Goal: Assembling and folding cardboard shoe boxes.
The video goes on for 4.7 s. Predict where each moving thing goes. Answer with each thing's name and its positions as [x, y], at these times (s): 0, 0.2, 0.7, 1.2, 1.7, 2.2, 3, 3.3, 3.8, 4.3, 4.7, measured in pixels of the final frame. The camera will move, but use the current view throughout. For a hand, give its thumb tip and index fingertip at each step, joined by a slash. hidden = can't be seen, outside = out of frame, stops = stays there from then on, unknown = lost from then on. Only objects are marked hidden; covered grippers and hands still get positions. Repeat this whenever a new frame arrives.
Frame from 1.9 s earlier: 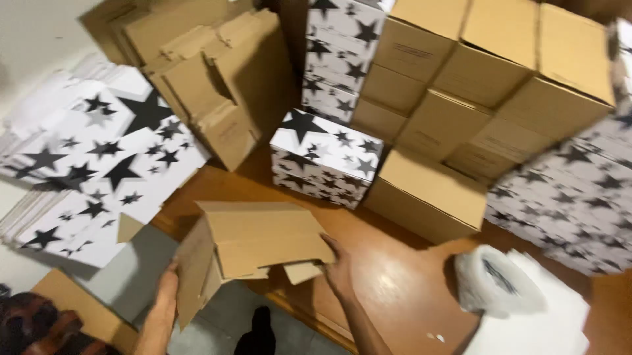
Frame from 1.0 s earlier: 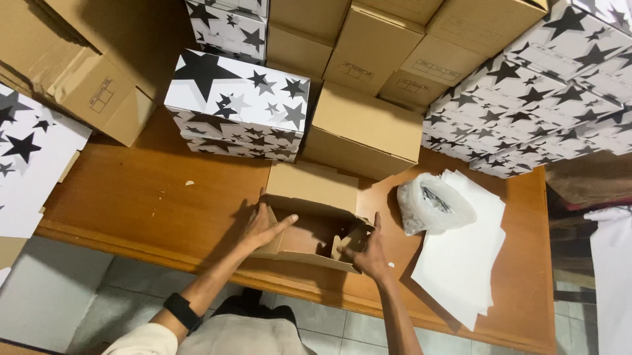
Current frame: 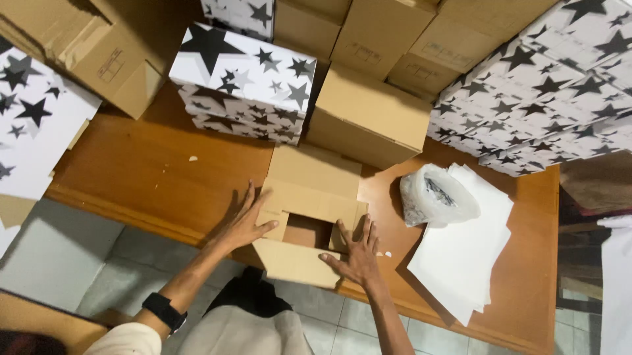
brown cardboard shoe box: [310, 222] [308, 217] [310, 220] [309, 219] [310, 210] [318, 211] [301, 222] [298, 216] [300, 206] [296, 207] [321, 212]
left hand: [274, 222]/[267, 191] [281, 223]/[259, 174] [282, 213]/[288, 190] [291, 214]/[263, 166] [240, 195]/[251, 163] [288, 224]/[307, 205] [267, 223]/[238, 183] [245, 196]/[231, 180] [265, 234]/[232, 187] [238, 211]/[232, 194] [261, 221]/[258, 208]
right hand: [323, 257]/[343, 220] [337, 247]/[360, 217] [321, 249]/[371, 211] [320, 250]/[369, 211] [375, 241]/[391, 216] [378, 239]/[384, 218] [329, 247]/[327, 228] [339, 245]/[362, 216] [327, 245]/[361, 226] [354, 237]/[349, 230] [367, 243]/[392, 226]

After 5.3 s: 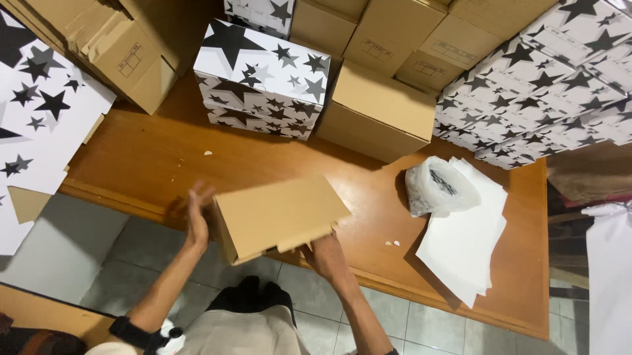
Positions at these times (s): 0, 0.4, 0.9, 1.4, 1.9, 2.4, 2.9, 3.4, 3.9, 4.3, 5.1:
brown cardboard shoe box: [279, 217] [330, 214] [372, 247] [350, 221] [359, 218] [365, 213] [366, 204] [366, 199] [366, 210] [366, 210] [381, 210]
white tissue paper sheet: [462, 234] [462, 234] [462, 234] [462, 240] [478, 240] [474, 238] [398, 244] [369, 250] [349, 231] [346, 221] [354, 234]
left hand: [202, 194]/[205, 183] [270, 215]/[269, 188] [305, 240]/[315, 204] [291, 189]/[287, 189] [311, 200]/[285, 182] [313, 216]/[286, 194] [309, 215]/[294, 192] [335, 229]/[329, 217] [314, 218]/[311, 218] [322, 231]/[329, 221] [323, 211]/[319, 189]
right hand: [303, 244]/[306, 229] [343, 255]/[348, 242] [425, 260]/[426, 254] [434, 281]/[433, 270] [490, 266]/[491, 274] [511, 263]/[499, 270] [349, 269]/[348, 265] [329, 304]/[332, 280] [382, 248]/[396, 234] [339, 245]/[336, 237] [424, 217]/[425, 211]

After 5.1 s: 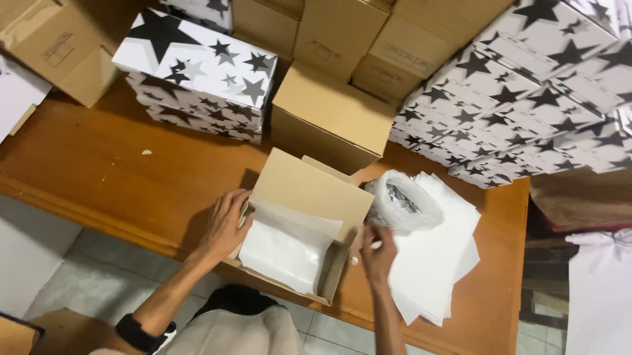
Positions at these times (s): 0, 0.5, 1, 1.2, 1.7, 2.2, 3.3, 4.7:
brown cardboard shoe box: [299, 225] [302, 220] [297, 228] [295, 228] [296, 241] [280, 216] [294, 183] [330, 99]
white tissue paper sheet: [288, 247] [288, 247] [287, 249] [279, 252] [287, 268] hidden hidden hidden
small silica gel packet: hidden [403, 194] [339, 252] [300, 288] [300, 288] hidden hidden hidden
left hand: [254, 218]/[252, 194] [243, 239]/[238, 205] [253, 222]/[252, 195] [255, 230]/[253, 219] [248, 209]/[233, 182] [243, 228]/[230, 189] [228, 208]/[211, 179] [306, 113]/[290, 82]
right hand: [369, 230]/[370, 223] [405, 197]/[406, 189] [330, 246]/[338, 216] [304, 263]/[304, 246] [360, 236]/[388, 213] [305, 262]/[313, 243] [337, 233]/[359, 215] [391, 153]/[372, 145]

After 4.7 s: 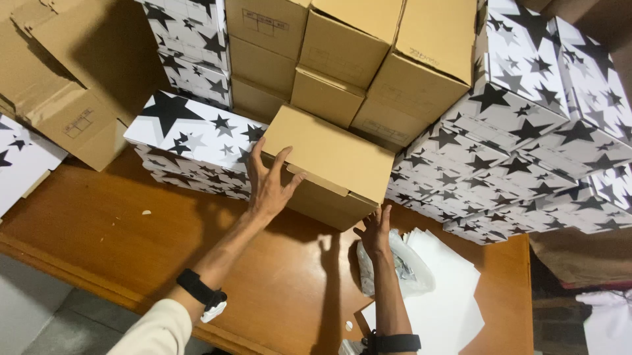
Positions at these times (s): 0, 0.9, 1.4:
brown cardboard shoe box: [326, 163] [332, 161] [340, 166]
left hand: [304, 176]/[290, 150] [315, 172]/[307, 153] [315, 193]/[309, 156]
right hand: [390, 208]/[373, 199] [369, 207]/[369, 198] [365, 217]/[382, 210]

